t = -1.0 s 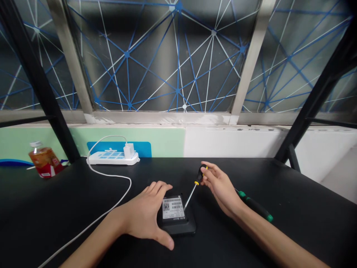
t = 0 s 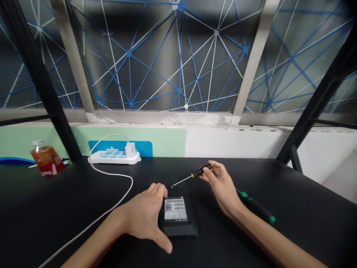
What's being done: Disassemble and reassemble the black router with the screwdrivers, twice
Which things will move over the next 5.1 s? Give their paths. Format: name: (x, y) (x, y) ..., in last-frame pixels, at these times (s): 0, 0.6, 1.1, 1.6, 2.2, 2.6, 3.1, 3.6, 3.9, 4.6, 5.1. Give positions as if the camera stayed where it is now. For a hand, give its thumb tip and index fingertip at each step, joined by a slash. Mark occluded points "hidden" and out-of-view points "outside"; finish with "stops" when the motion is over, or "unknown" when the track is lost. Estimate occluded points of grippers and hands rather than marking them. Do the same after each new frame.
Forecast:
black and yellow screwdriver: (197, 173) (191, 184) (191, 184) (195, 179) (207, 171) (212, 167) (207, 172) (208, 171) (209, 172) stops
black router with white label: (178, 213) (185, 211) (185, 212) (185, 212) (184, 212) (184, 212) (186, 212) (189, 211) stops
left hand: (170, 248)/(167, 202) (179, 247)/(174, 195) (180, 248)/(175, 195) (178, 244)/(174, 196) (167, 209)/(174, 190) (178, 244)/(180, 191) (181, 248)/(183, 192) (183, 244)/(184, 189) stops
right hand: (204, 166)/(208, 162) (197, 172)/(198, 167) (196, 173)/(198, 167) (202, 171)/(205, 163) (213, 161)/(217, 154) (219, 158)/(223, 150) (212, 164)/(215, 153) (214, 164)/(216, 152) (214, 162)/(216, 151) stops

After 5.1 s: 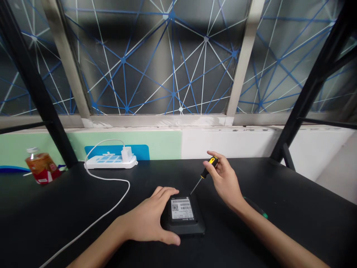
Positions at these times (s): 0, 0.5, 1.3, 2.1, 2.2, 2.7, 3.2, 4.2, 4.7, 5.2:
black and yellow screwdriver: (205, 173) (205, 173) (203, 172) (203, 177) (202, 178) (201, 180) (201, 179) (202, 181) (204, 182) (205, 183)
black router with white label: (184, 213) (183, 213) hidden (181, 206) stops
right hand: (207, 162)/(207, 152) (207, 162)/(209, 150) (209, 161)/(209, 152) (206, 166)/(206, 152) (204, 167)/(204, 153) (204, 168)/(203, 154) (203, 168)/(204, 154) (209, 166)/(203, 155) (207, 166)/(203, 156) (204, 167)/(204, 157)

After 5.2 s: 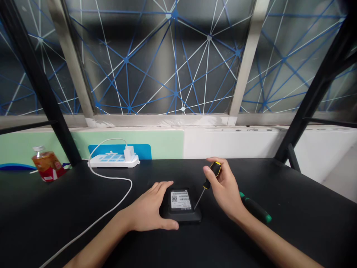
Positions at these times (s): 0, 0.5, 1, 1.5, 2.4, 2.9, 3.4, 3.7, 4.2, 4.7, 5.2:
black and yellow screwdriver: (208, 183) (204, 181) (205, 180) (206, 181) (193, 184) stops
left hand: (176, 228)/(173, 182) (176, 228)/(172, 182) (176, 228)/(173, 182) (177, 228)/(173, 182) (182, 235)/(178, 183) stops
right hand: (207, 167)/(206, 157) (206, 167)/(206, 155) (210, 166)/(207, 152) (209, 169)/(208, 152) (199, 178)/(201, 164) (201, 178)/(199, 160) (202, 176)/(200, 157) (199, 176)/(197, 162) (199, 176)/(197, 163) (199, 177)/(198, 160) (197, 176)/(196, 164)

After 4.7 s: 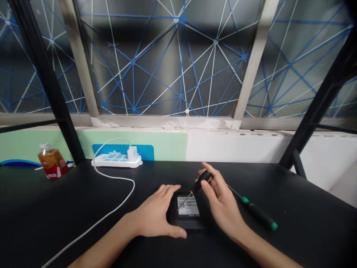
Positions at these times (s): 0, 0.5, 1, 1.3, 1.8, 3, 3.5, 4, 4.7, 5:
black and yellow screwdriver: (196, 188) (196, 189) (196, 189) (196, 188) (208, 175) (212, 174) stops
right hand: (203, 180)/(202, 163) (201, 180)/(201, 167) (201, 181)/(204, 170) (201, 182)/(203, 167) (212, 168)/(218, 157) (215, 164)/(220, 158) (215, 164)/(218, 157) (215, 164)/(220, 159) (219, 162)/(217, 155) (218, 162)/(218, 156)

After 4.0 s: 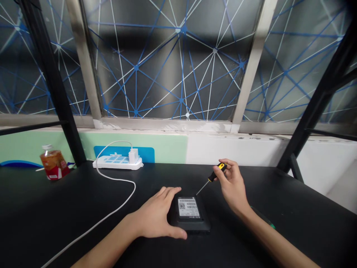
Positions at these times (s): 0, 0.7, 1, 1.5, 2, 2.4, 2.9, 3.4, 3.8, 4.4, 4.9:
black and yellow screwdriver: (212, 176) (211, 176) (212, 176) (211, 175) (208, 182) (207, 184) (209, 186) stops
left hand: (186, 240)/(181, 188) (185, 241)/(180, 188) (185, 241)/(180, 188) (183, 239)/(180, 188) (181, 233)/(177, 185) stops
right hand: (214, 166)/(219, 162) (218, 165)/(217, 158) (217, 165)/(218, 159) (215, 167)/(222, 154) (210, 171)/(213, 157) (209, 173)/(210, 161) (217, 168)/(212, 165) (216, 168)/(211, 164) (219, 168)/(211, 164) (216, 169)/(211, 164) (216, 170)/(213, 165)

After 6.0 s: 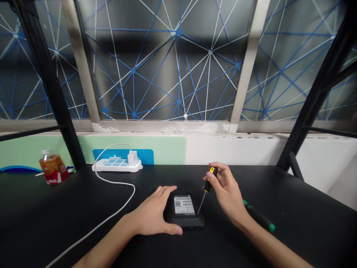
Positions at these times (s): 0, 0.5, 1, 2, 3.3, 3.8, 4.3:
black and yellow screwdriver: (207, 187) (210, 185) (197, 194) (197, 193) (200, 188) (199, 189) (197, 187)
black router with white label: (186, 210) (186, 210) (194, 221) (195, 221) (195, 214) stops
left hand: (180, 235)/(177, 187) (181, 234)/(177, 187) (191, 252)/(186, 195) (190, 253)/(185, 196) (189, 242)/(187, 194) (190, 245)/(188, 196) (189, 247)/(187, 196)
right hand: (209, 172)/(210, 166) (211, 172)/(215, 163) (200, 184)/(207, 175) (205, 181)/(202, 174) (204, 174)/(205, 170) (204, 174)/(205, 172) (204, 175)/(202, 167)

